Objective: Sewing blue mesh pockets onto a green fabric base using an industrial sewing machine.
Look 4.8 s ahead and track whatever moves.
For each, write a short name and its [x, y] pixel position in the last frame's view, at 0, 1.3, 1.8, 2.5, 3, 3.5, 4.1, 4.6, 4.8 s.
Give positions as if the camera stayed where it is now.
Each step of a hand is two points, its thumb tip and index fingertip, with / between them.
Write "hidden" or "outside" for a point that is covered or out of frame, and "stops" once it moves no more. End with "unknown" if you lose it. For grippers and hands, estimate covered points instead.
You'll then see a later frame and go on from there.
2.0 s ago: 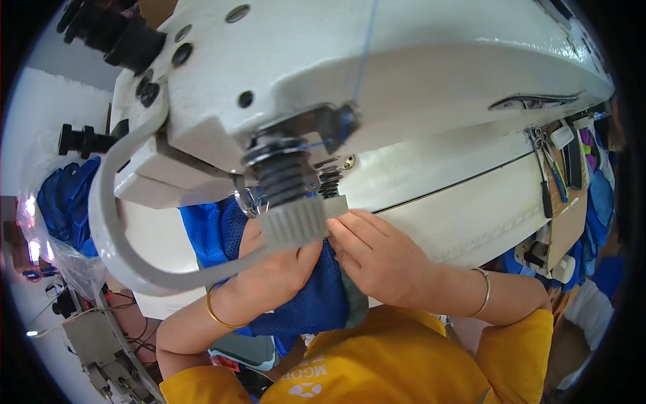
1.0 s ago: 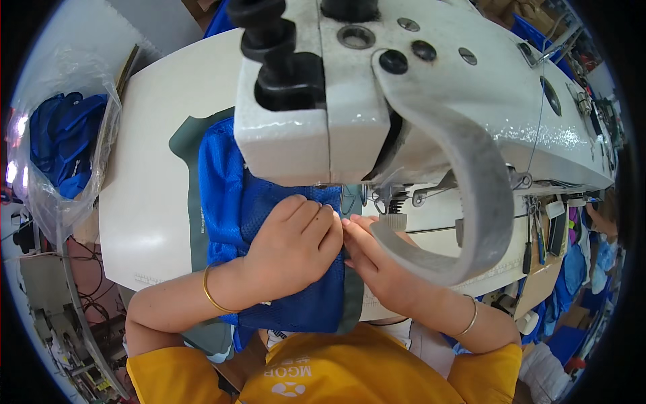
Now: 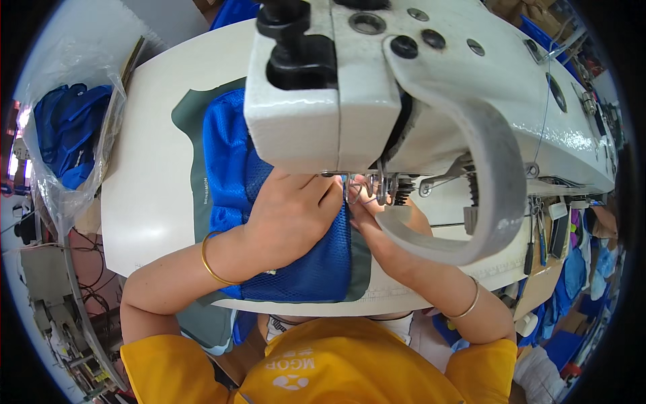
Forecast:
green fabric panel with blue mesh pockets: [254, 190] [262, 179] [290, 211] [343, 238] [324, 240] [319, 241] [323, 237] [326, 234] [328, 234]
left hand: [330, 208]/[332, 193] [327, 202]/[323, 193] [318, 188]/[322, 171] [319, 186]/[324, 177] [323, 178]/[319, 167] [316, 181]/[315, 171] [316, 174]/[318, 163] stops
right hand: [366, 228]/[355, 207] [364, 214]/[350, 189] [299, 278]/[295, 252] [371, 213]/[385, 196] [351, 199]/[354, 198] [350, 202]/[352, 212] [349, 200]/[357, 210] [346, 201]/[342, 199] [348, 200]/[340, 190]

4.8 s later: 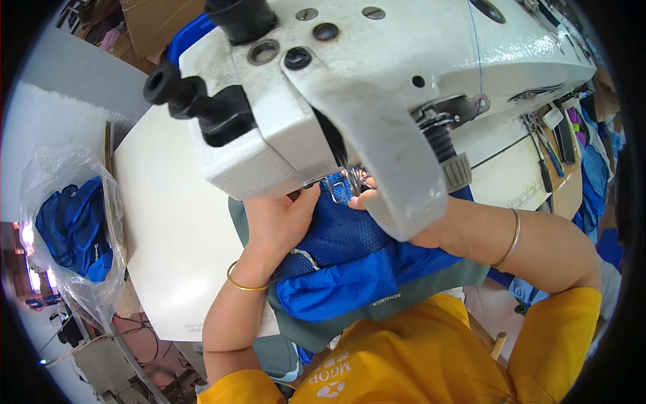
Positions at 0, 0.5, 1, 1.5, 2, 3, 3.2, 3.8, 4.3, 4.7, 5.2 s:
green fabric panel with blue mesh pockets: [343, 234] [360, 277] [343, 258] [386, 222] [372, 223] [365, 235] [357, 226] [352, 234] [366, 233] [369, 237] [368, 217]
blue and yellow thread snips: [552, 155] [552, 155] [552, 155] [552, 155] [550, 154] [379, 183] [369, 176] [358, 173] [356, 168] [459, 152] [532, 143]
left hand: [312, 184]/[311, 174] [317, 204]/[320, 201] [330, 217]/[335, 191] [324, 226]/[329, 190] [330, 227]/[330, 199] [319, 222]/[331, 206] [307, 217]/[316, 204] [300, 219]/[320, 204] [318, 223]/[328, 209] [326, 231]/[334, 217] [324, 228]/[329, 217]
right hand: [348, 196]/[338, 189] [338, 195]/[344, 207] [354, 234]/[361, 239] [459, 199]/[458, 184] [554, 159]/[557, 148] [388, 195]/[382, 173] [386, 202]/[383, 183] [375, 199]/[371, 186] [375, 187]/[376, 181] [389, 195]/[376, 173] [537, 161]/[544, 141]

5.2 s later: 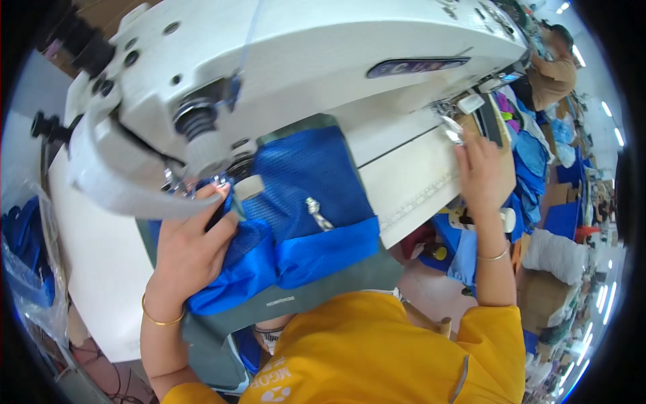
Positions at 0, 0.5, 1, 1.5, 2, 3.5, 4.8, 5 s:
green fabric panel with blue mesh pockets: [271, 217] [254, 233] [249, 213] [257, 220] [263, 212] [258, 226] [259, 221] [249, 243]
blue and yellow thread snips: [453, 131] [468, 156] stops
left hand: [228, 232]/[230, 220] [231, 228]/[235, 213] [227, 223]/[229, 192] [254, 231]/[237, 197] [261, 230]/[239, 194] [250, 286]/[252, 284] [235, 250]/[243, 216] [238, 251]/[245, 216]
right hand: [459, 149]/[466, 129] [261, 220]/[264, 222] [249, 238]/[268, 255] [280, 211]/[275, 199] [297, 201]/[265, 180] [308, 248]/[294, 225] [256, 245]/[272, 266] [255, 245]/[273, 267]

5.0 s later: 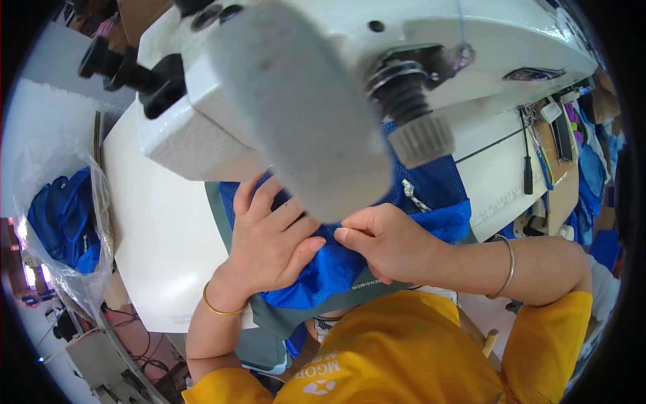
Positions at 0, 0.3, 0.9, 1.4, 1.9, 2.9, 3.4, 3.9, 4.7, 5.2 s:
green fabric panel with blue mesh pockets: [331, 230] [340, 211] [346, 203] [345, 194] [338, 193] [321, 195] [322, 187] [340, 182] [341, 178] [338, 177]
left hand: [320, 238]/[328, 202] [328, 240]/[324, 203] [336, 243]/[329, 203] [335, 225]/[326, 190] [321, 218]/[316, 183] [319, 253]/[324, 231] [330, 250]/[332, 210] [335, 244]/[334, 208] [334, 223]/[328, 188] [322, 203]/[316, 180]
right hand: [337, 233]/[352, 257] [338, 233]/[354, 258] [381, 236]/[366, 209] [383, 219]/[364, 196] [371, 211]/[359, 185] [336, 214]/[341, 234] [335, 213]/[350, 247] [371, 236]/[365, 215] [384, 201]/[360, 188] [377, 189]/[362, 171]

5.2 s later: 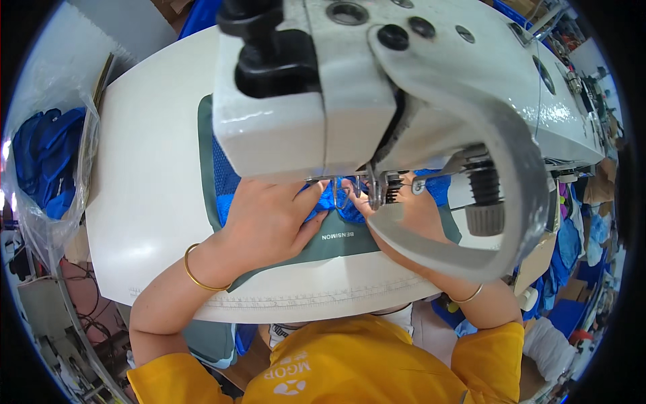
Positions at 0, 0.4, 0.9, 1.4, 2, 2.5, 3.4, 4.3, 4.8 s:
green fabric panel with blue mesh pockets: [338, 194] [339, 199] [334, 203] [336, 208] [279, 153] [270, 151] [321, 186] [342, 219] [337, 216]
left hand: [317, 215]/[317, 191] [308, 214]/[316, 198] [304, 213]/[314, 199] [312, 221]/[320, 208] [312, 218]/[321, 205] [308, 206]/[317, 189] [296, 206]/[309, 189] [295, 199]/[306, 176] [283, 205]/[300, 189]
right hand: [372, 215]/[363, 194] [367, 215]/[359, 198] [370, 218]/[365, 213] [369, 215]/[364, 213] [374, 201]/[340, 179] [356, 198]/[372, 195] [357, 199]/[356, 192] [346, 198]/[340, 183] [344, 198]/[337, 185]

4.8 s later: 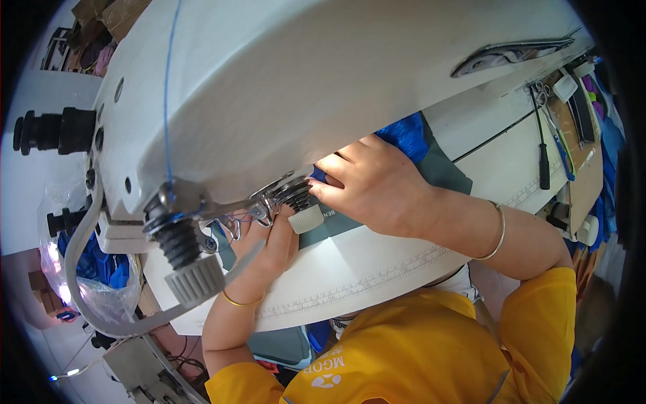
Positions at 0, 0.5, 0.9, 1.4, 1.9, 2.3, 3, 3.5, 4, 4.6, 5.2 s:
green fabric panel with blue mesh pockets: [333, 210] [319, 180] [331, 177] [323, 171] [341, 200] [350, 194] [349, 188] [322, 201] [318, 199] [229, 237] [223, 257]
blue and yellow thread snips: [561, 151] [561, 151] [557, 127] [563, 174] [341, 171] [332, 161] [331, 167] hidden hidden [336, 173] hidden
left hand: [284, 216]/[289, 197] [279, 210]/[274, 200] [270, 200]/[262, 205] [261, 200]/[259, 191] [293, 215]/[302, 191] [284, 208]/[287, 201] [296, 211]/[294, 195] [296, 210]/[299, 193] [300, 211]/[297, 197] [296, 213]/[293, 211] [305, 215]/[310, 204]
right hand: [330, 192]/[319, 181] [489, 170]/[487, 154] [567, 145]/[571, 138] [554, 166]/[554, 153] [357, 184]/[355, 171] [359, 177]/[354, 168] [357, 181]/[346, 168] [350, 190]/[337, 178] [366, 191]/[351, 180] [360, 193]/[344, 179] [367, 188]/[345, 171]

